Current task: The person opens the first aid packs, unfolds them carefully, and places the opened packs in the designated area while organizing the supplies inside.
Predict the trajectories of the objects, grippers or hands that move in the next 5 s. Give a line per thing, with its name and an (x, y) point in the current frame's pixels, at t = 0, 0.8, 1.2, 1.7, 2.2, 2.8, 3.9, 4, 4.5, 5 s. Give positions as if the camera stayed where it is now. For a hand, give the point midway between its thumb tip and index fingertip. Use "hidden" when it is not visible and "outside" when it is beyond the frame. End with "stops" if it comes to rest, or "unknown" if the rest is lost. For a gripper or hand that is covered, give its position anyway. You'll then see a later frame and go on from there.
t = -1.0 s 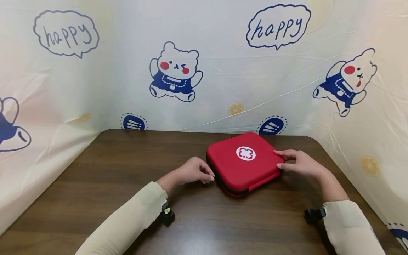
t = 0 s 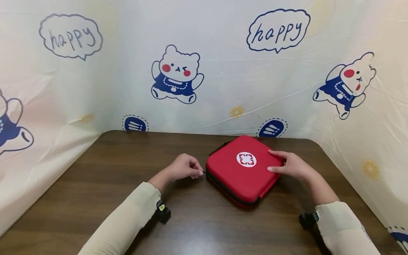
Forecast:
red first aid case: (245, 168) (242, 170) (240, 169) (238, 168) (238, 166) (238, 167) (234, 170) (233, 170) (231, 170) (230, 166)
left hand: (196, 174) (196, 165) (196, 165) (194, 173) (194, 177) (195, 167) (187, 160) (186, 161) (183, 166) (185, 171)
right hand: (263, 160) (259, 159) (258, 158) (260, 155) (254, 157) (253, 158) (251, 159) (253, 162) (260, 172) (260, 159)

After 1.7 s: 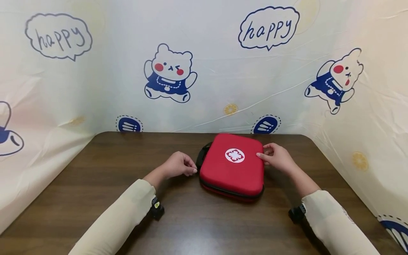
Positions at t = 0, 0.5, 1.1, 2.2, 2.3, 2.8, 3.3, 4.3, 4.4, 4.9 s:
left hand: (190, 172) (190, 175) (191, 165) (183, 159) (181, 160) (179, 165) (180, 170) (185, 178) (184, 178) (179, 170)
right hand: (254, 152) (249, 154) (248, 155) (246, 157) (248, 159) (255, 168) (254, 156) (249, 154) stops

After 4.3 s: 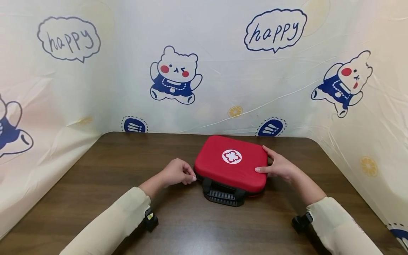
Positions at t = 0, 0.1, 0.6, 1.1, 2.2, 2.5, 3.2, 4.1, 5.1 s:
left hand: (189, 180) (188, 179) (183, 171) (185, 164) (181, 164) (180, 171) (193, 183) (180, 169) (188, 175)
right hand: (254, 157) (254, 157) (253, 157) (251, 156) (252, 160) (256, 163) (250, 153) (249, 153) (247, 150)

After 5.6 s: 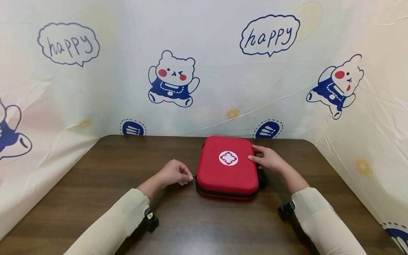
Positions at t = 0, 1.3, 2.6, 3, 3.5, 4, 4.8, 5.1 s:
red first aid case: (228, 167) (228, 167) (229, 166) (228, 165) (227, 162) (226, 159) (214, 161) (210, 162)
left hand: (186, 179) (201, 170) (226, 182) (224, 178) (220, 172) (207, 161) (175, 148) (161, 142)
right hand: (245, 152) (260, 164) (258, 170) (258, 169) (248, 171) stops

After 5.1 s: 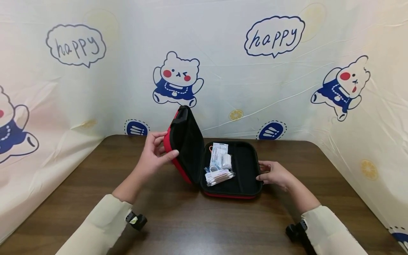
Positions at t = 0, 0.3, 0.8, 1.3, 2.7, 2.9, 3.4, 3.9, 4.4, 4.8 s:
red first aid case: (214, 162) (210, 163) (206, 165) (204, 170) (210, 176) stops
left hand: (165, 142) (155, 142) (144, 148) (138, 161) (140, 175) (138, 170) (151, 162) (177, 161) (197, 168) (215, 180)
right hand: (251, 171) (252, 171) (252, 171) (254, 172) (263, 175) (264, 172) stops

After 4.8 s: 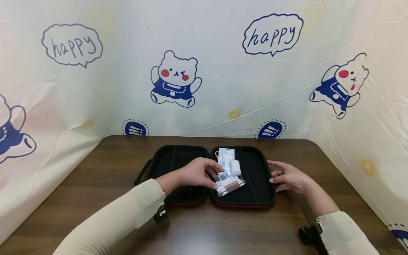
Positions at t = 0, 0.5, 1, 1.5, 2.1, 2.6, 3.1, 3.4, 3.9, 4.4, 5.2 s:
clear packet of cotton swabs: (231, 187) (231, 187) (232, 187) (236, 186) (225, 182) (206, 172) (187, 162) (178, 157) (163, 153) (156, 151) (160, 154)
left hand: (214, 180) (224, 190) (224, 192) (223, 187) (212, 175) (196, 167) (177, 159) (166, 155) (150, 152) (143, 151) (148, 153)

